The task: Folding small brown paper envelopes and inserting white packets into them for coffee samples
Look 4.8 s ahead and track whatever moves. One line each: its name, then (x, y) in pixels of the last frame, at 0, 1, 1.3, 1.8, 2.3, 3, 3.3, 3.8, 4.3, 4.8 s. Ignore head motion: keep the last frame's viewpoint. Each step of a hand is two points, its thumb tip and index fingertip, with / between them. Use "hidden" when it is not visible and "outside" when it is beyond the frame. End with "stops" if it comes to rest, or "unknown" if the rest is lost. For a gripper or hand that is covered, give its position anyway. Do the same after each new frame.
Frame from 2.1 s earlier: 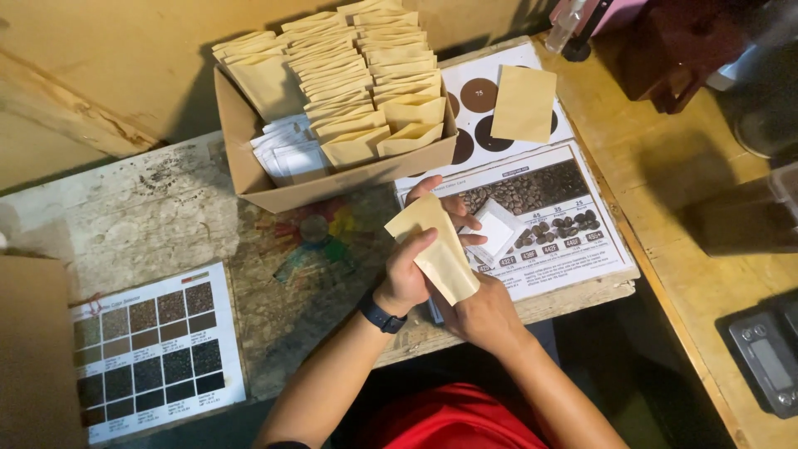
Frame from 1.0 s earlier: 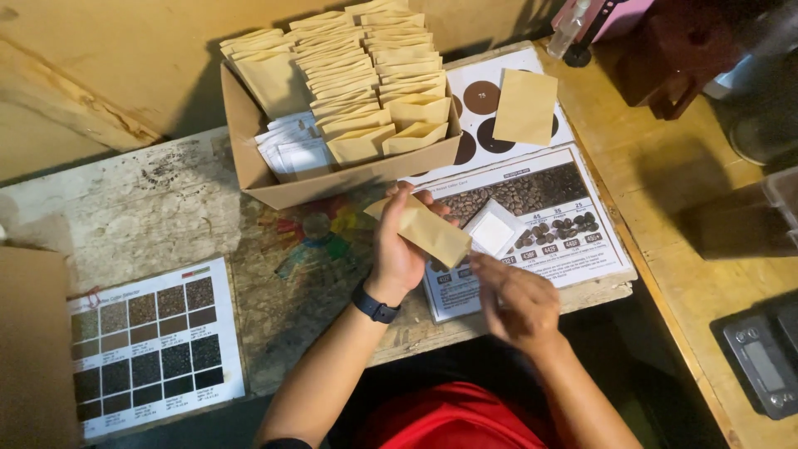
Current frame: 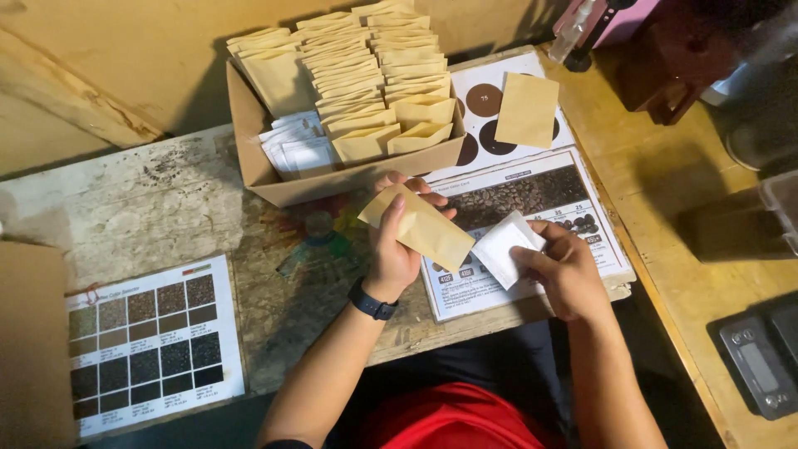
brown paper envelope: (418, 227) (427, 237) (431, 235) (432, 235) (434, 235) (443, 234) (438, 231) (455, 234) (456, 232) (438, 224)
white filter packet: (507, 248) (489, 278) (495, 270) (497, 271) (500, 267) (506, 265) (499, 260) (505, 268) (494, 283) (459, 280)
left hand: (398, 197)/(400, 179) (417, 221)/(415, 180) (418, 219)/(417, 179) (422, 219)/(415, 176) (424, 220)/(412, 175) (458, 234)/(409, 164) (459, 233)/(397, 166) (487, 245)/(480, 178) (440, 213)/(479, 205) (449, 225)/(470, 207)
right hand: (508, 252)/(513, 229) (492, 280)/(489, 258) (499, 273)/(512, 236) (486, 279)/(499, 251) (486, 276)/(501, 251) (489, 273)/(508, 250) (510, 265)/(523, 227) (497, 267)/(489, 256) (500, 268)/(495, 274) (467, 268)/(464, 277)

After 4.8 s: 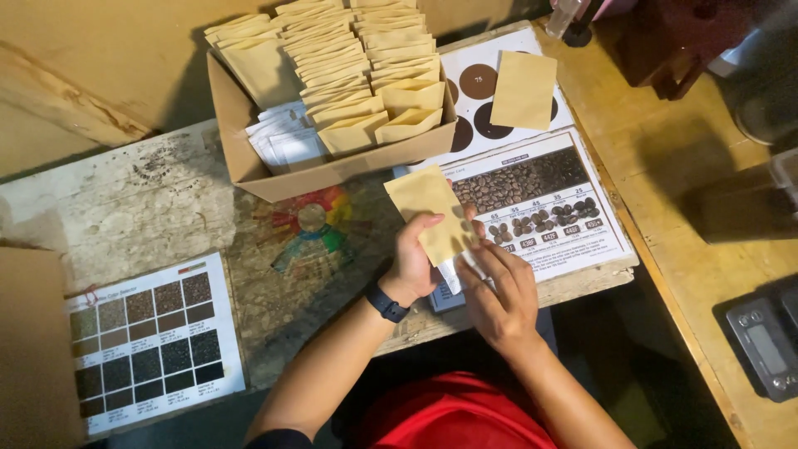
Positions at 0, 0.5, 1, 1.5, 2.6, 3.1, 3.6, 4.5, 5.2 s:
brown paper envelope: (431, 215) (430, 210) (433, 210) (441, 215) (456, 224) (505, 232) (506, 224) (506, 225) (498, 222)
left hand: (443, 215)/(464, 196) (447, 207)/(464, 193) (450, 216)/(467, 201) (460, 218)/(474, 211) (471, 216)/(484, 206) (493, 233)/(486, 215) (491, 247)/(482, 225) (502, 245)/(474, 264) (474, 257)/(439, 262)
right hand: (460, 260)/(457, 270) (465, 259)/(454, 253) (461, 258)/(452, 251) (466, 257)/(465, 258) (488, 257)/(473, 253) (594, 242)/(543, 235) (521, 246)/(541, 231) (541, 221)/(528, 234) (499, 237)/(504, 246)

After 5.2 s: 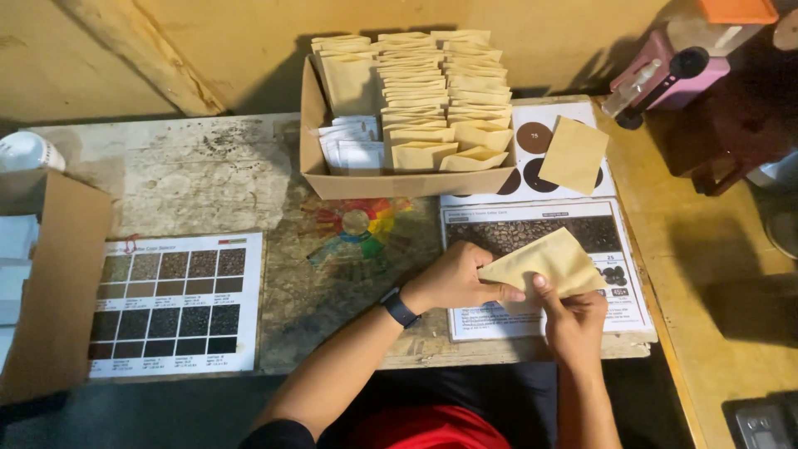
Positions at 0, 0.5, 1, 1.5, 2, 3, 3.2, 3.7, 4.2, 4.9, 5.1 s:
brown paper envelope: (545, 266) (526, 220) (442, 77) (343, 45) (336, 79) stops
left hand: (517, 293)/(480, 290) (418, 186)/(421, 185) (359, 128)/(358, 135) (365, 133)/(355, 144) (354, 152)/(355, 164) (347, 132)/(331, 144) (340, 132)/(337, 141) (338, 130)/(347, 123) (356, 153)/(357, 131) (334, 150)/(316, 91) (337, 149)/(323, 95)
right hand: (537, 282)/(539, 291) (534, 238)/(532, 223) (469, 85)/(486, 97) (376, 55)/(381, 42) (376, 72)/(365, 77) (365, 71)/(361, 40) (373, 115)/(371, 107) (395, 129)/(396, 121) (384, 116)/(385, 112) (385, 141)/(385, 138) (374, 137)/(379, 136)

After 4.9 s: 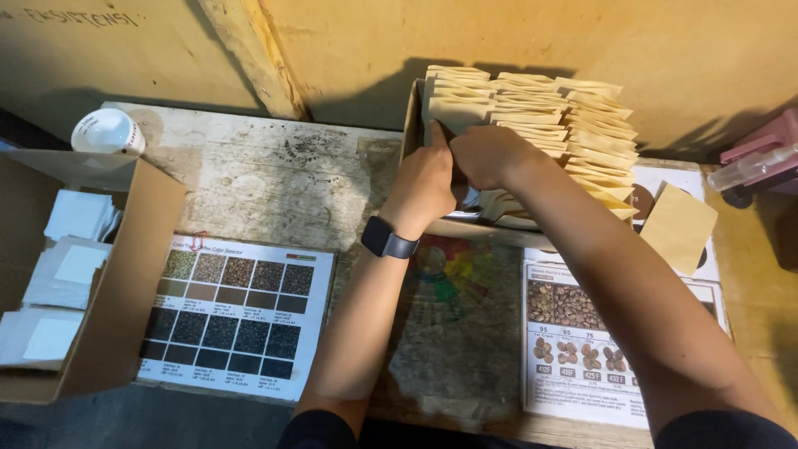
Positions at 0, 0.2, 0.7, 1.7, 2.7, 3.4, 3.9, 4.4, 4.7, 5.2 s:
white filter packet: hidden hidden hidden (459, 196) (464, 176) (469, 122) (585, 155) (650, 287) (653, 305) (644, 297)
left hand: (442, 192)/(434, 126) (443, 190)/(438, 130) (438, 180)/(438, 160) (432, 191)/(426, 189) (443, 172)/(443, 174) (443, 120)/(440, 120) (446, 133)/(452, 119) (550, 168)/(548, 163) (677, 335)/(654, 304) (630, 305)/(648, 286)
right hand: (477, 180)/(477, 176) (467, 174)/(472, 173) (468, 162)/(466, 167) (473, 207)/(465, 201) (476, 154)/(476, 156) (484, 120)/(479, 120) (599, 153)/(616, 137) (683, 281)/(685, 273) (668, 274)/(653, 269) (632, 307)/(661, 271)

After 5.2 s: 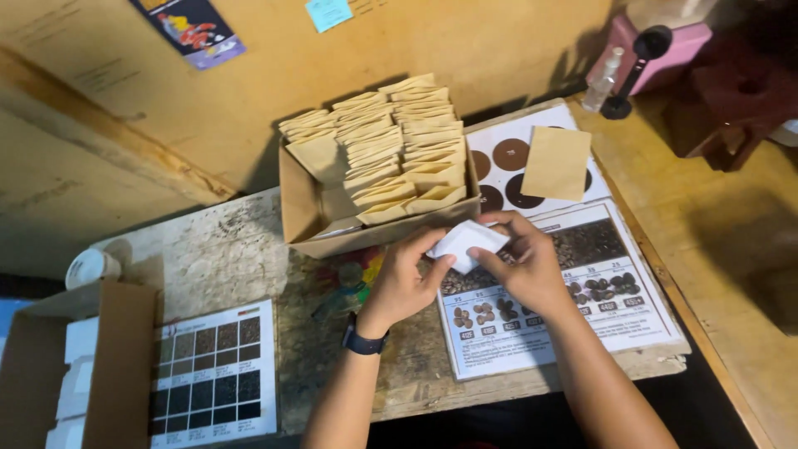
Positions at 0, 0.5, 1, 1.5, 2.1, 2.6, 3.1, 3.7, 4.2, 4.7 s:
white filter packet: (468, 244) (459, 256) (463, 246) (476, 264) (481, 252) (471, 265) (460, 264) (474, 240) (478, 237) (469, 245)
left hand: (454, 256)/(461, 235) (439, 240)/(442, 233) (448, 244)/(444, 247) (463, 254)/(460, 255) (464, 256)/(456, 263) (456, 254)/(451, 261) (447, 246)/(451, 252) (459, 245)/(458, 243) (468, 255)/(461, 255) (444, 243)/(446, 241)
right hand: (466, 256)/(476, 217) (453, 274)/(454, 267) (461, 246)/(460, 254) (462, 244)/(467, 260) (482, 232)/(489, 257) (485, 231)/(492, 260) (461, 242)/(468, 262) (477, 232)/(479, 236) (469, 234)/(484, 235) (466, 243)/(473, 249)

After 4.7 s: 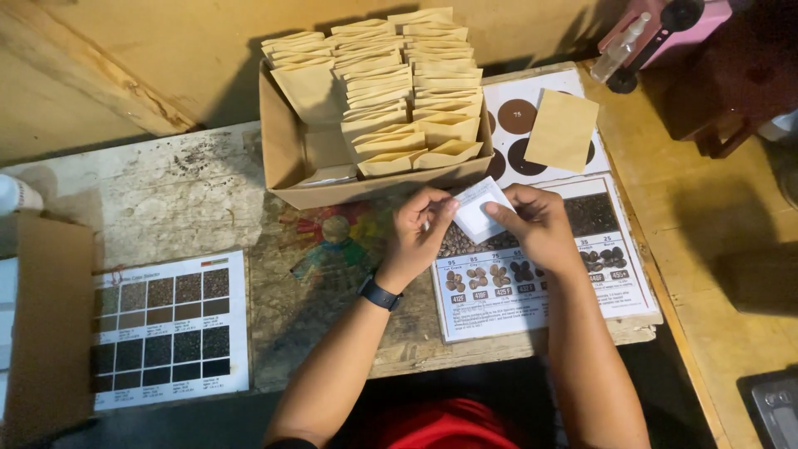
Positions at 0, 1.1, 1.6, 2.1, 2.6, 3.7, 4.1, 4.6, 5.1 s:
white filter packet: (481, 208) (493, 231) stops
brown paper envelope: (561, 130) (560, 129) (560, 132) (604, 162) (521, 233) (480, 236) (491, 241) stops
left hand: (457, 204)/(457, 202) (474, 231)/(469, 217) (473, 233)/(468, 223) (475, 234)/(471, 219) (474, 232)/(473, 208) (501, 270)/(491, 263) (505, 273)/(494, 267) stops
right hand: (481, 206)/(487, 213) (546, 177)/(550, 156) (551, 167)/(550, 159) (650, 171)/(642, 180) (548, 235)/(555, 224) (496, 275)/(492, 260) (501, 278)/(494, 276) (503, 282)/(496, 279) (502, 285)/(501, 280)

